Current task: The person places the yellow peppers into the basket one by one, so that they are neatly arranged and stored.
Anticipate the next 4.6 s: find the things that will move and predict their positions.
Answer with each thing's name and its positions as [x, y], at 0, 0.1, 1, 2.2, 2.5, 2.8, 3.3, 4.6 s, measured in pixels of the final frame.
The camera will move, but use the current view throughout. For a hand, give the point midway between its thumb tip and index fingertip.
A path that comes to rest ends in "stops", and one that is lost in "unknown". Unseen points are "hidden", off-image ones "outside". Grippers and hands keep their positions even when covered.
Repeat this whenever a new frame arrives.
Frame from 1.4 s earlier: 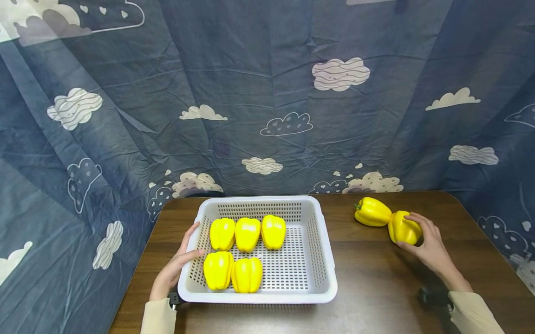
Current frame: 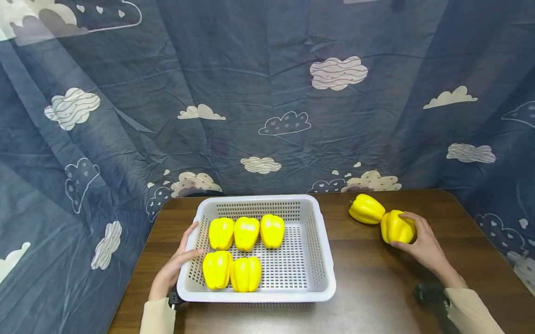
yellow bell pepper: [398, 228] [396, 228] [380, 236] [338, 236] [326, 242] [313, 247] [295, 252] [275, 265]
right hand: [402, 227] [400, 227] [384, 236] [346, 239] [334, 244] [320, 250] [303, 254] [282, 264]

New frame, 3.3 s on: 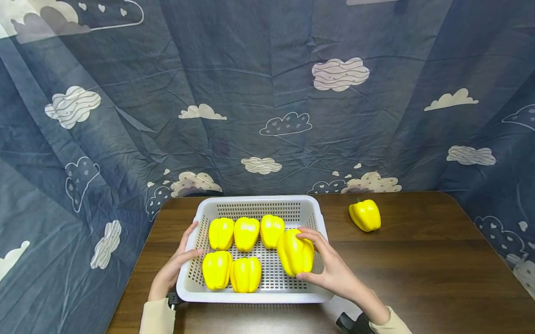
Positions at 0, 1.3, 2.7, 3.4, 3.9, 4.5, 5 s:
yellow bell pepper: [295, 252] [275, 266] [276, 271] stops
right hand: [303, 255] [282, 265] [285, 265] [297, 255] [326, 239] [345, 235] [359, 232]

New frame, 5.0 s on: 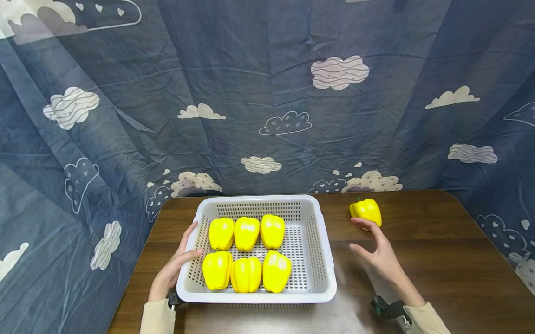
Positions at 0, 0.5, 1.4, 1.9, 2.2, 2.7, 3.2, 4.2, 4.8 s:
yellow bell pepper: [366, 214] [366, 214] [366, 214] [365, 214] [365, 214] [364, 215] [360, 217] [342, 223] [324, 231]
right hand: [360, 231] [371, 225] [372, 214] [372, 213] [372, 214] [372, 214] [368, 215] [353, 222] [334, 230]

